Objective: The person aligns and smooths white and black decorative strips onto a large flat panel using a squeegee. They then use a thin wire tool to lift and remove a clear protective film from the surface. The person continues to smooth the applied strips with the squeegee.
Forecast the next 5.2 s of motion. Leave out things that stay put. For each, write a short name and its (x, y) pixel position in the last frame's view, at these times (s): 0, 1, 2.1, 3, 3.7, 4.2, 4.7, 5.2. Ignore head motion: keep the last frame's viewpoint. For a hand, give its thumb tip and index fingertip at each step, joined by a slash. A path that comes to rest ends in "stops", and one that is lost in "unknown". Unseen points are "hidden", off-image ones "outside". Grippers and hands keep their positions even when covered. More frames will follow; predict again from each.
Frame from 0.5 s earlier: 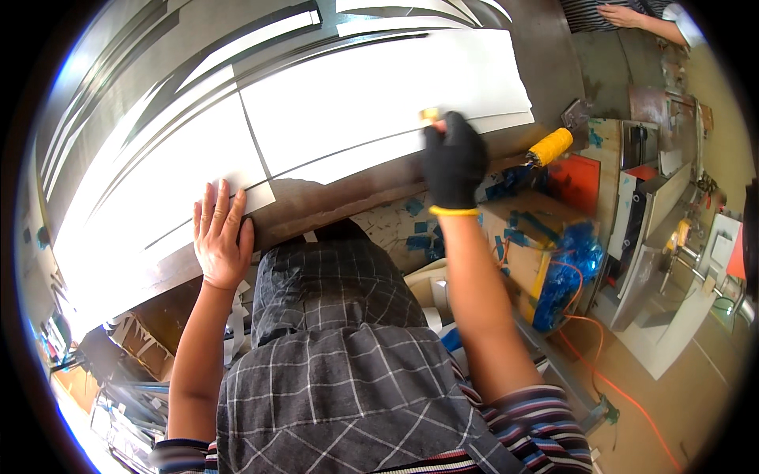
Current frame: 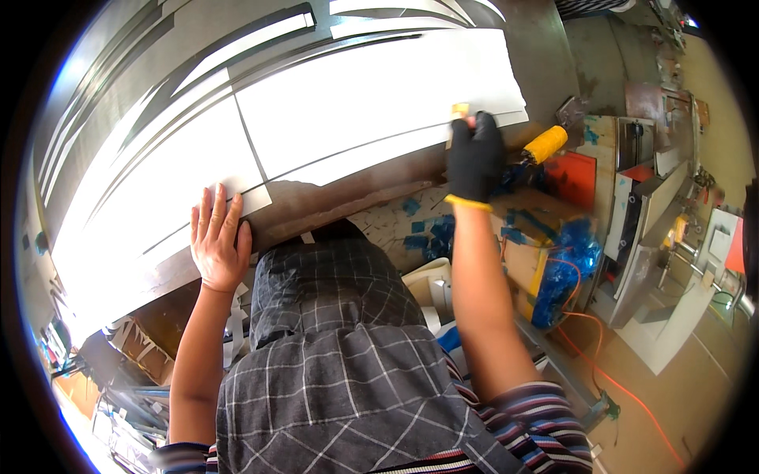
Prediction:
small yellow squeegee block: (459, 114) (421, 144) (444, 113) (372, 138) (408, 125) (393, 129) (462, 119) (457, 120)
left hand: (238, 225)/(237, 195) (237, 240)/(221, 202) (239, 238)/(222, 201) (239, 236)/(222, 199) (239, 235)/(224, 196) (239, 234)/(224, 197) stops
right hand: (447, 118)/(456, 128) (423, 146)/(429, 157) (432, 121)/(442, 121) (388, 133)/(400, 134) (419, 122)/(429, 127) (405, 127)/(417, 132) (453, 117)/(462, 129) (456, 119)/(460, 127)

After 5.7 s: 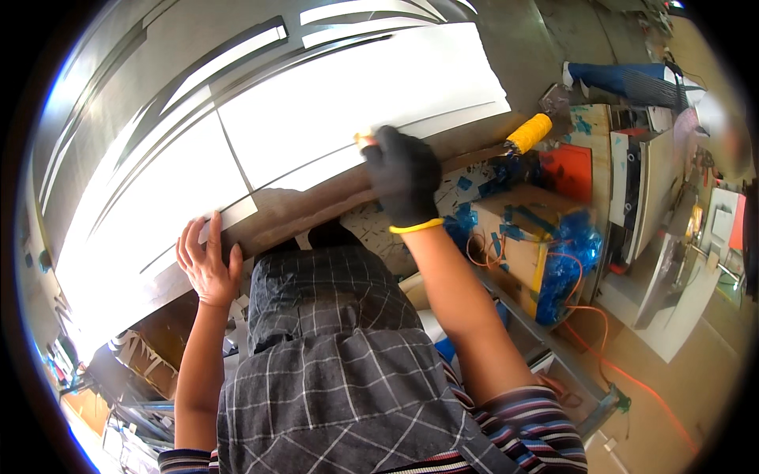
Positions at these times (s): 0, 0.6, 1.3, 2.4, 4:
small yellow squeegee block: (364, 141) (454, 110) (485, 79) hidden hidden
long thin black strip: (294, 171) (294, 171) (266, 131) (154, 70) hidden
left hand: (231, 248)/(215, 215) (228, 246)/(213, 215) (151, 233)/(153, 226) (98, 205)/(97, 191) unknown
right hand: (381, 135)/(393, 135) (453, 112)/(459, 120) (489, 82)/(493, 80) (484, 193)/(485, 192) (238, 328)/(231, 281)

